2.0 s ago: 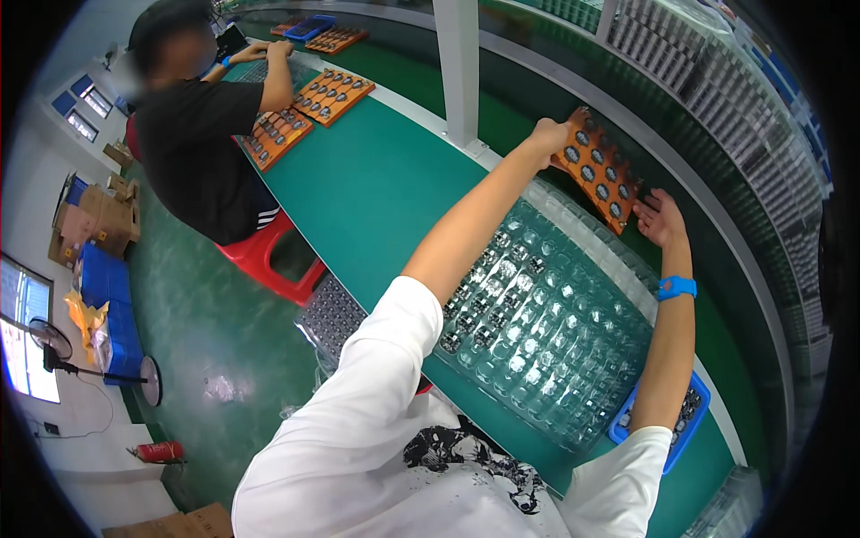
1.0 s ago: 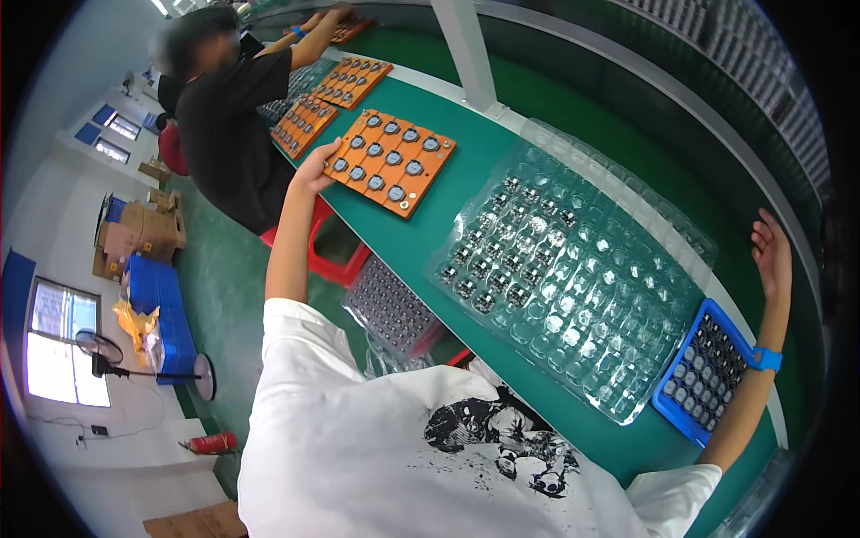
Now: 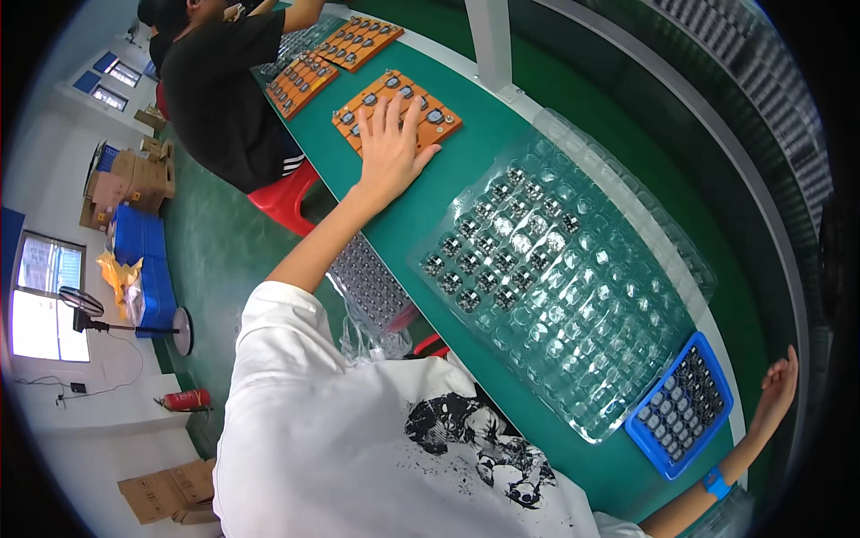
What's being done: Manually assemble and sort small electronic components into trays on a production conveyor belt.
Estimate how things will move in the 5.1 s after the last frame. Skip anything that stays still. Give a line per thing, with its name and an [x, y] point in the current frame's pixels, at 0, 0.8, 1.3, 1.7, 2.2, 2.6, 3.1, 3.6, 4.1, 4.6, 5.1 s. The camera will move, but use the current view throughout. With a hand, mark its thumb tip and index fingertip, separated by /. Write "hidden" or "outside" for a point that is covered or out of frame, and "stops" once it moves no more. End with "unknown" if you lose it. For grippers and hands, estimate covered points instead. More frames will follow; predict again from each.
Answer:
orange fixture board with round parts: [396, 116] [368, 91] [379, 91] [366, 90] stops
small round black circuit component: hidden hidden hidden hidden hidden hidden [622, 257] [692, 418] [686, 406] stops
small round black circuit component: hidden hidden hidden hidden hidden hidden [531, 180] [612, 253] [675, 380] stops
left hand: [434, 146]/[417, 99] [402, 108]/[377, 67] [407, 98]/[391, 65] [494, 148]/[506, 129] [510, 170]/[515, 162] [522, 180]/[526, 173] [516, 183]/[524, 180] [596, 243]/[604, 243] [666, 380]/[669, 374] [660, 371]/[666, 370] [664, 379]/[665, 372]
right hand: [791, 364]/[791, 344] [778, 398]/[779, 380] [776, 419]/[774, 401] [637, 354]/[642, 338] [572, 223]/[575, 224] [539, 217]/[543, 214] [632, 292]/[637, 280] [692, 431]/[698, 422] [687, 423]/[691, 415] stops

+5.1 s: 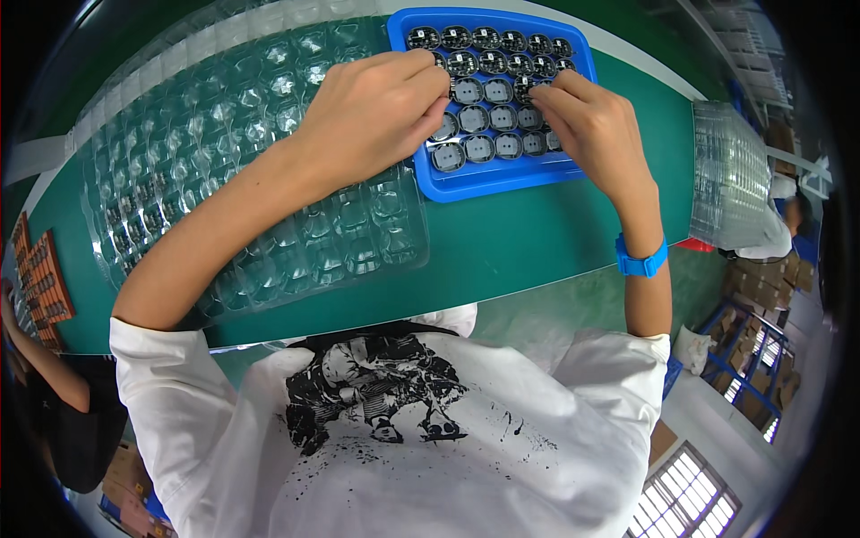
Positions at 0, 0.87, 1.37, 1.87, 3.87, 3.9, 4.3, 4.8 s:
small round black circuit component: hidden hidden [566, 87] [548, 92] stops
right hand: [549, 106]/[542, 94] [542, 107]/[535, 94] [577, 94]/[573, 83] [565, 98]/[562, 90] [575, 103]/[560, 92] [575, 103]/[560, 92] [570, 96]/[564, 89] [580, 99]/[566, 87]

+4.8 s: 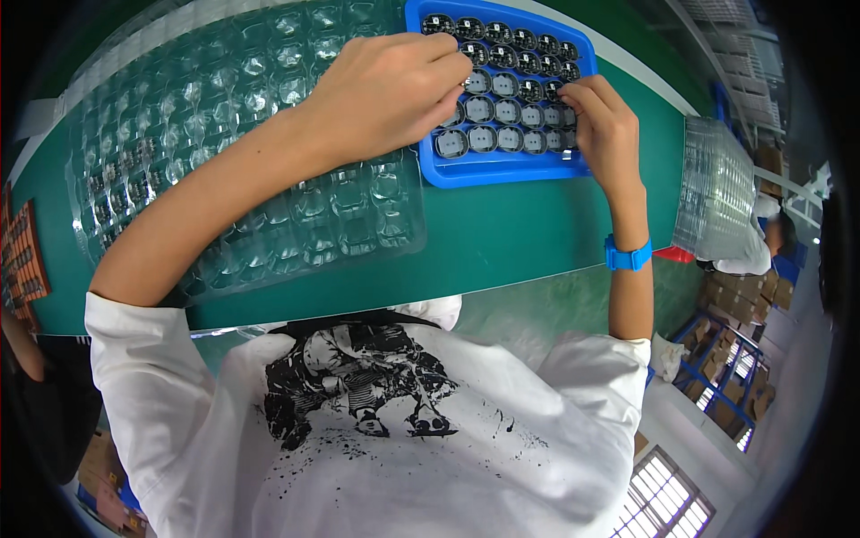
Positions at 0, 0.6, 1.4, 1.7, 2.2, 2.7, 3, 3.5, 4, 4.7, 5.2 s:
small round black circuit component: hidden hidden hidden hidden [496, 64] [472, 68] [483, 79] [488, 82] [486, 83] [479, 82] [473, 82]
left hand: [448, 91]/[441, 83] [451, 90]/[441, 83] [450, 91]/[444, 79] [474, 86]/[467, 75] [487, 75]/[483, 68] [457, 83]/[449, 78] [435, 97]/[435, 93] [445, 100]/[434, 97] [444, 99]/[433, 96] [433, 96]/[428, 92] [421, 92]/[419, 88]
right hand: [580, 102]/[568, 90] [581, 100]/[571, 89] [574, 102]/[562, 89] [558, 105]/[564, 73] [525, 93]/[533, 66] [526, 89]/[535, 78] [498, 101]/[498, 86] [496, 107]/[494, 91] [496, 108]/[488, 92] [487, 100]/[479, 89] [476, 93]/[480, 84]

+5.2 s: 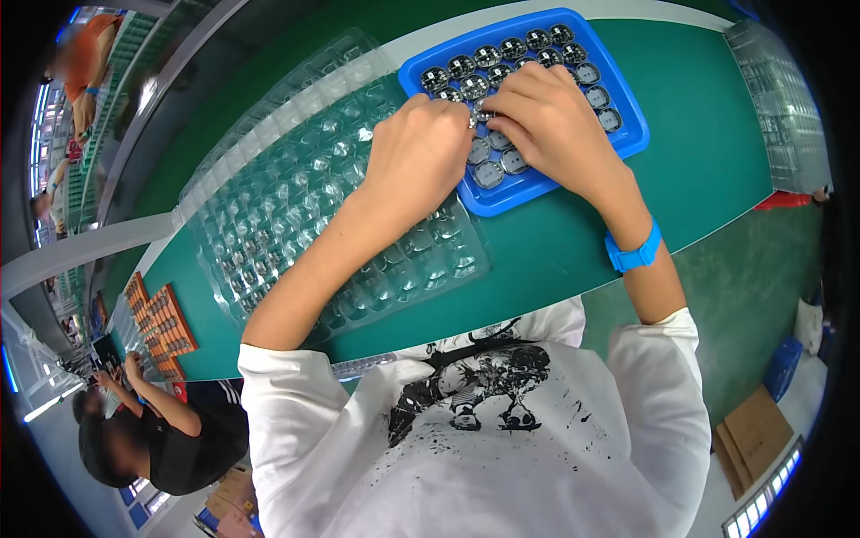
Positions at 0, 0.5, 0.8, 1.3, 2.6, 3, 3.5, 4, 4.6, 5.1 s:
small round black circuit component: [480, 116] [465, 126] [476, 116] [476, 116] [476, 116] [476, 116] [476, 116] hidden hidden hidden
small round black circuit component: hidden hidden hidden hidden hidden hidden [472, 67] [593, 54] [582, 66] [583, 68]
small round black circuit component: hidden hidden hidden hidden hidden hidden [227, 256] [493, 78] [500, 80] hidden
left hand: [454, 138]/[451, 135] [446, 140]/[450, 129] [422, 144]/[431, 126] [230, 266]/[224, 261] [240, 277]/[233, 272] [249, 281]/[241, 265] [221, 269]/[220, 264] [481, 98]/[482, 86] [488, 98]/[493, 86] [491, 101]/[493, 89]
right hand: [499, 119]/[495, 110] [505, 118]/[502, 111] [501, 113]/[496, 102] [434, 205]/[446, 195] [261, 284]/[262, 283] [264, 290]/[256, 276] [435, 101]/[433, 75] [611, 61]/[603, 50] [608, 73]/[591, 60] [611, 74]/[594, 62]

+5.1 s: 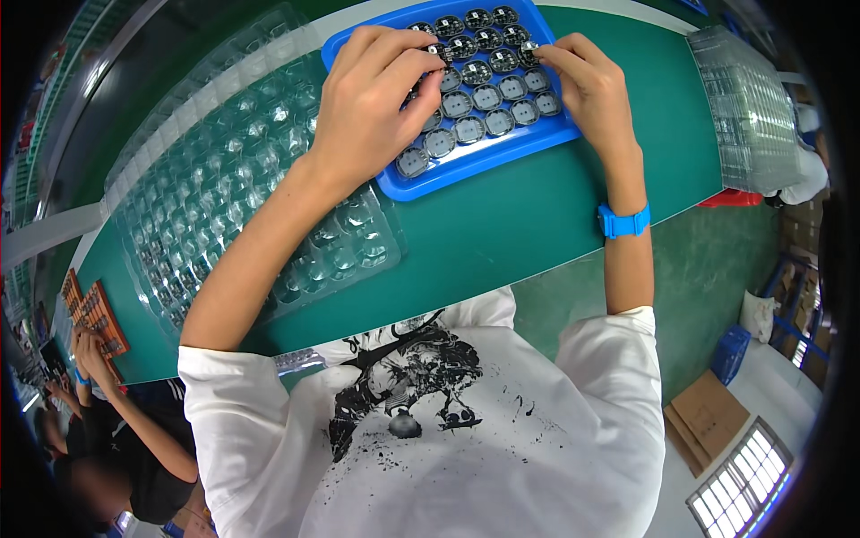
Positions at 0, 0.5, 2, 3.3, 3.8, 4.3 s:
small round black circuit component: hidden hidden [440, 62] [448, 82] stops
left hand: [429, 80]/[432, 66] [430, 80]/[433, 67] [430, 79]/[437, 66] [436, 86]/[434, 78] stops
right hand: [558, 63]/[542, 50] [549, 64]/[532, 45] [557, 87]/[542, 75] [540, 61]/[536, 50] [544, 63]/[543, 57] [560, 76]/[559, 61]

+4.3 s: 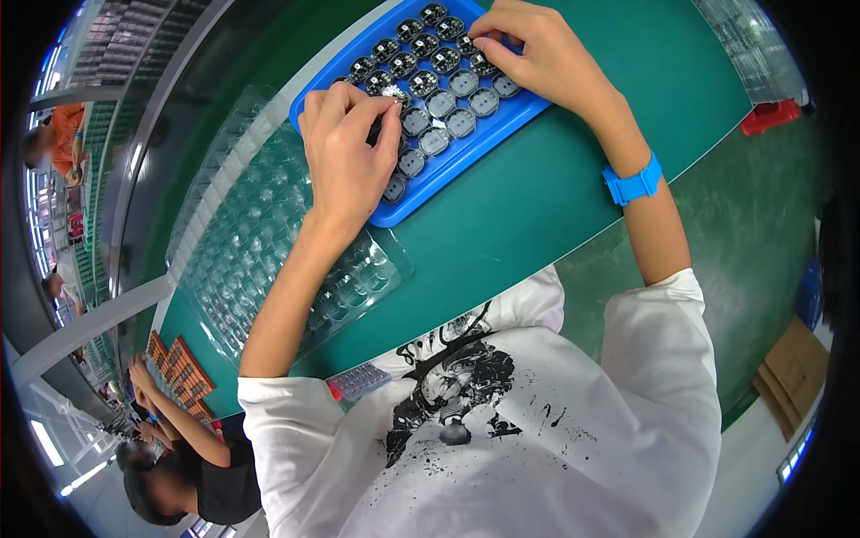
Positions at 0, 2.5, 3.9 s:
left hand: [394, 111]/[391, 105] [377, 183]/[373, 179] [376, 175]/[370, 174]

